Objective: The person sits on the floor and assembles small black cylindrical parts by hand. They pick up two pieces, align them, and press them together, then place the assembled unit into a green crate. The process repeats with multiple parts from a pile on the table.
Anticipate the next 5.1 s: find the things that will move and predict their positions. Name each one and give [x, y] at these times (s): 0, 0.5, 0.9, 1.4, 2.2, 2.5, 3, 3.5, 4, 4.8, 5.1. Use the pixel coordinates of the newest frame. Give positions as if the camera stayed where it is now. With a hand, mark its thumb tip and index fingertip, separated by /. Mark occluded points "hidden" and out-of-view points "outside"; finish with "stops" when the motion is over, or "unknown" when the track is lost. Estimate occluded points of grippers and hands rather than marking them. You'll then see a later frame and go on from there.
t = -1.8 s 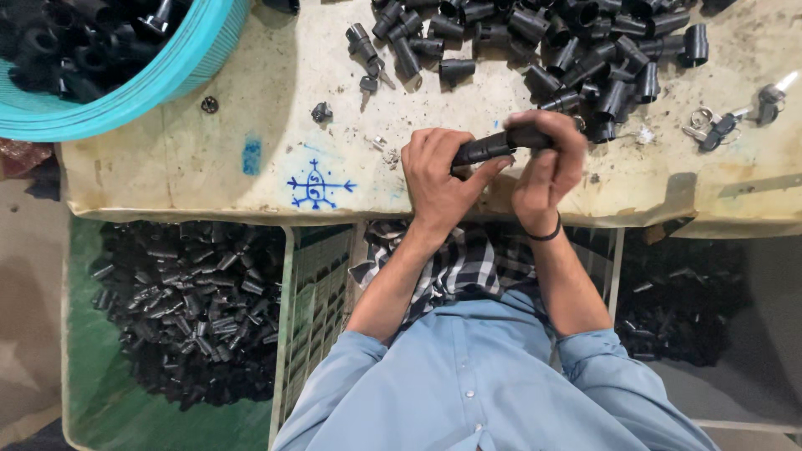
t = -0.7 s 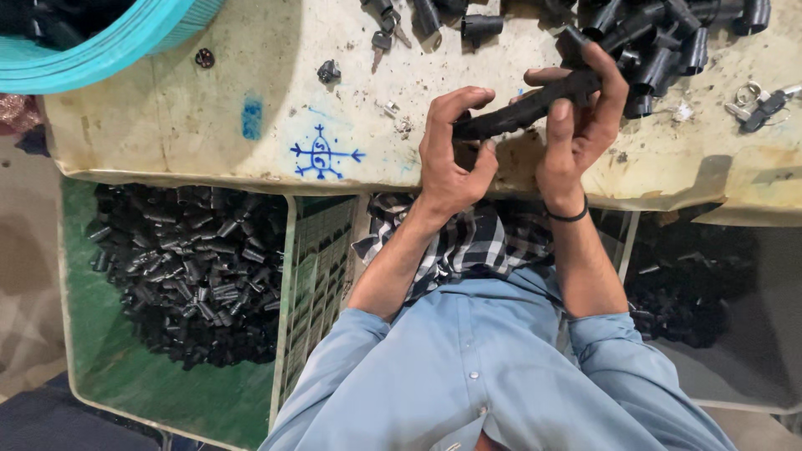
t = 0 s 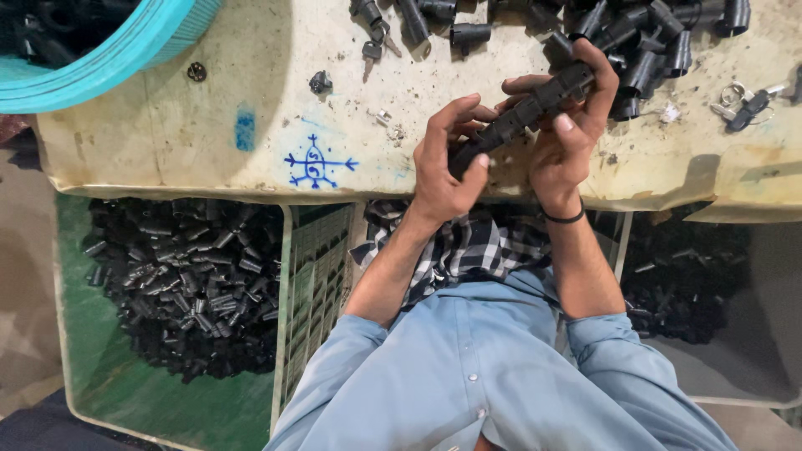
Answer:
stack of black cylindrical parts: [521, 115] [526, 104] [526, 115] [516, 135] hidden hidden hidden hidden hidden hidden hidden
black cylindrical part: [470, 34] [470, 34] [470, 34] [470, 34] [470, 34] [463, 28] [508, 77] [514, 82] [500, 94] [486, 98] [503, 102]
black cylindrical part: hidden hidden hidden hidden hidden hidden [434, 14] [486, 74] [487, 89] [458, 90] [472, 99]
black cylindrical part: hidden hidden hidden hidden hidden hidden hidden hidden hidden [540, 77] [546, 96]
left hand: [481, 153]/[470, 95] [500, 140]/[501, 98] [503, 146]/[502, 107] [505, 151]/[499, 120] [210, 283]/[168, 291] [337, 155]/[327, 131] [426, 36]/[447, 16] [472, 72]/[484, 41] [514, 111]/[491, 61] [487, 103]/[458, 62] [493, 114]/[467, 71]
right hand: [557, 117]/[584, 47] [550, 113]/[572, 53] [538, 126]/[573, 63] [517, 130]/[572, 92] [316, 252]/[278, 222] [456, 72]/[440, 22] [507, 96]/[514, 58] [524, 94]/[539, 68] [520, 91]/[536, 52] [509, 95]/[510, 58] [554, 104]/[564, 76]

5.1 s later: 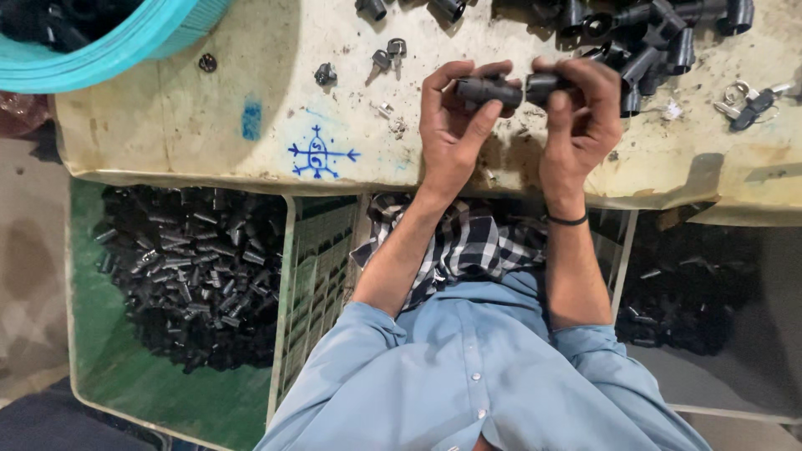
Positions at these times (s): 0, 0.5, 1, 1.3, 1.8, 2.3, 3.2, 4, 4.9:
black cylindrical part: [504, 95] [503, 107] [473, 98] [471, 96] [470, 95] [459, 93] [445, 99] [448, 82] [437, 89]
black cylindrical part: [472, 90] [479, 97] [448, 97] [443, 94] [442, 92] [431, 89] [417, 95] [420, 77] [410, 86]
black cylindrical part: [545, 88] [529, 113] [504, 97] [501, 96] [500, 97] [490, 95] [471, 99] [476, 87] [465, 91]
black cylindrical part: hidden hidden hidden hidden [550, 53] [532, 88] [502, 101] [508, 97] [492, 95]
black cylindrical part: hidden hidden hidden hidden hidden hidden [625, 95] [556, 98] [526, 108]
left hand: [493, 105]/[468, 62] [523, 133]/[483, 73] [501, 113]/[446, 67] [499, 109]/[444, 65] [497, 108]/[442, 63] [484, 107]/[430, 63] [487, 118]/[415, 73] [481, 100]/[413, 50] [478, 103]/[401, 55]
right hand: [553, 96]/[564, 68] [552, 93]/[564, 80] [516, 78]/[538, 34] [528, 80]/[542, 40] [524, 84]/[523, 53] [529, 104]/[546, 82] [620, 96]/[633, 79] [541, 97]/[532, 83] [523, 111]/[520, 84]

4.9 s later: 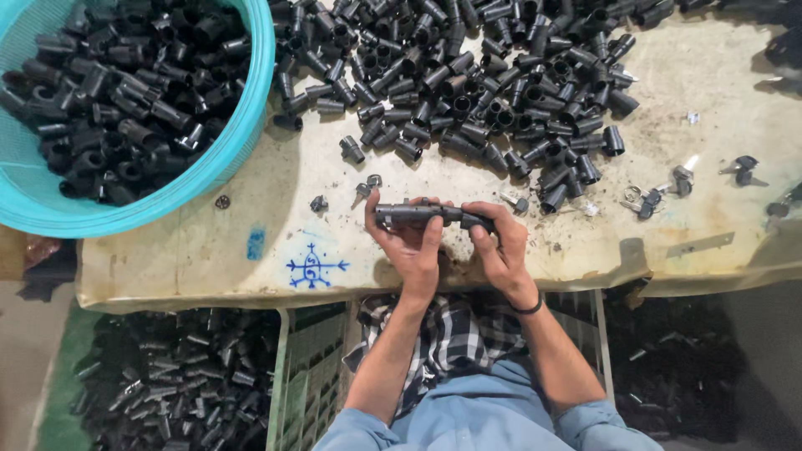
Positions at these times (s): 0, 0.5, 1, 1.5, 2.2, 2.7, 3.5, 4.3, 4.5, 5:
black cylindrical part: [450, 215] [461, 217] [459, 219] [452, 221] [450, 221] [451, 223] [461, 229] hidden hidden hidden
black cylindrical part: hidden hidden hidden hidden [548, 183] [493, 225] [502, 239] hidden hidden hidden
black cylindrical part: hidden hidden hidden hidden hidden hidden hidden hidden [413, 157] [497, 226]
left hand: [440, 222]/[377, 193] [465, 231]/[391, 190] [462, 232]/[384, 192] [459, 231]/[379, 197] [456, 232]/[381, 198] [455, 235]/[381, 200] [463, 244]/[385, 197] [299, 265]/[291, 250] [337, 175]/[354, 139] [378, 183]/[382, 168]
right hand: [475, 226]/[470, 206] [483, 217]/[477, 184] [472, 229]/[479, 185] [501, 219]/[510, 202] [544, 206]/[551, 182] [496, 232]/[498, 220] [512, 237]/[504, 228] [412, 182]/[401, 162] [417, 171]/[411, 151] [499, 241]/[505, 211]

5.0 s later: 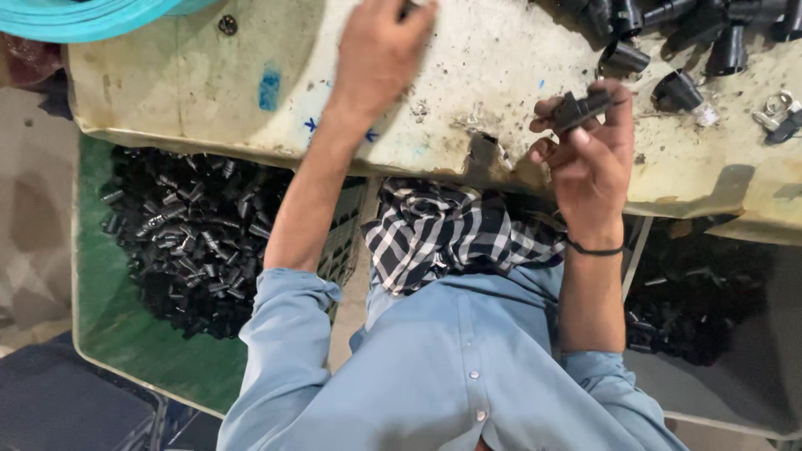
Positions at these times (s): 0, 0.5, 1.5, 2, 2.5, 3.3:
black cylindrical part: [580, 110] [558, 179] [493, 194] [506, 198] [508, 207] [454, 187]
black cylindrical part: [409, 10] [500, 184] [459, 190] [471, 193] [478, 201] [423, 186]
black cylindrical part: hidden hidden hidden [558, 206] [539, 215] [483, 193]
left hand: [434, 19]/outside [487, 202]/[492, 171] [454, 204]/[467, 171] [459, 205]/[477, 175] [468, 208]/[493, 189] [399, 191]/[445, 170]
right hand: [577, 132]/[596, 91] [553, 193]/[575, 156] [653, 159]/[662, 152] [584, 205]/[579, 187] [560, 208]/[566, 193] [639, 108]/[673, 104]

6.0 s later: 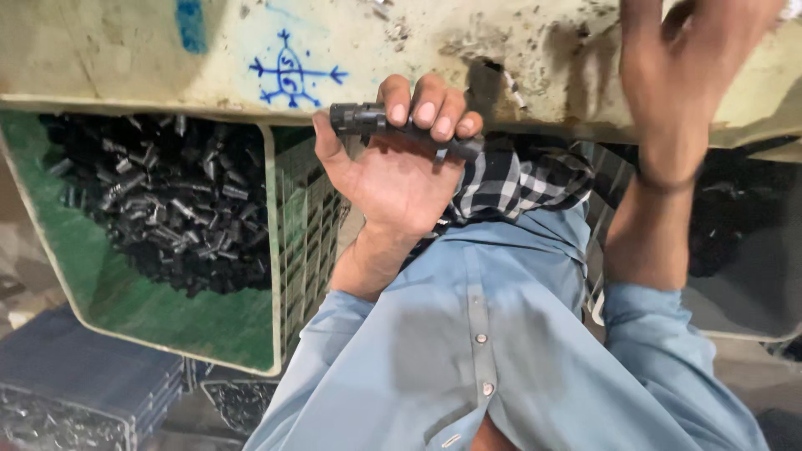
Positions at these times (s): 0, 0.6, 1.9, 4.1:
black cylindrical part: [386, 120] [406, 113] [373, 137] [342, 146]
black cylindrical part: [351, 119] [370, 113] [341, 128] [312, 137]
black cylindrical part: [420, 130] [439, 128] [402, 154] [369, 161]
black cylindrical part: hidden [516, 151] [449, 183] [414, 184]
left hand: [312, 115]/[394, 132] [329, 111]/[420, 130] [307, 122]/[379, 145] [277, 134]/[346, 151]
right hand: outside [529, 158]/[529, 137] unknown

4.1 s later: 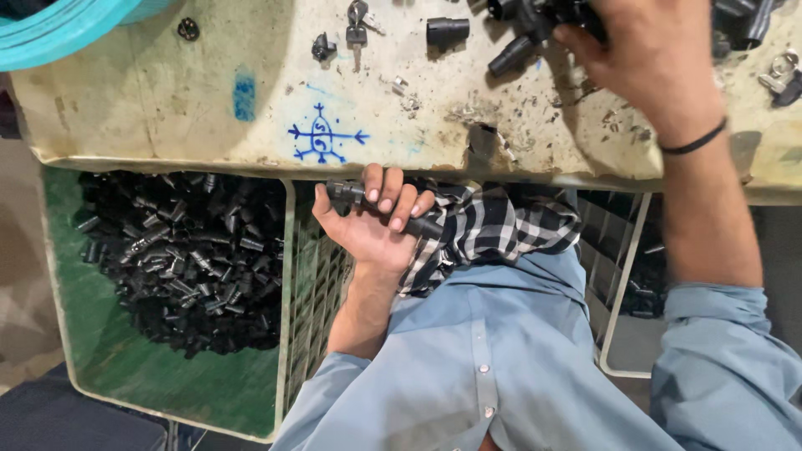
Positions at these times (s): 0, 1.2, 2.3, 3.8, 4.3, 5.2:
black cylindrical part: [366, 198] hidden [387, 195] [429, 202] hidden hidden
black cylindrical part: [341, 190] [326, 205] [357, 189] [400, 199] [339, 219] hidden
black cylindrical part: [388, 210] hidden [415, 205] [455, 209] hidden hidden
black cylindrical part: [427, 229] [412, 238] [456, 218] [494, 228] hidden hidden
black cylindrical part: hidden hidden [505, 183] [517, 237] [445, 263] hidden
left hand: [311, 188]/[369, 202] [297, 200]/[353, 213] [326, 189]/[384, 194] [372, 202]/[448, 213] [293, 219]/[375, 240] [403, 57]/[369, 9]
right hand: [577, 38]/[584, 13] outside [517, 198]/[520, 164] [544, 223]/[533, 200] [473, 261]/[459, 203] [521, 96]/[493, 61]

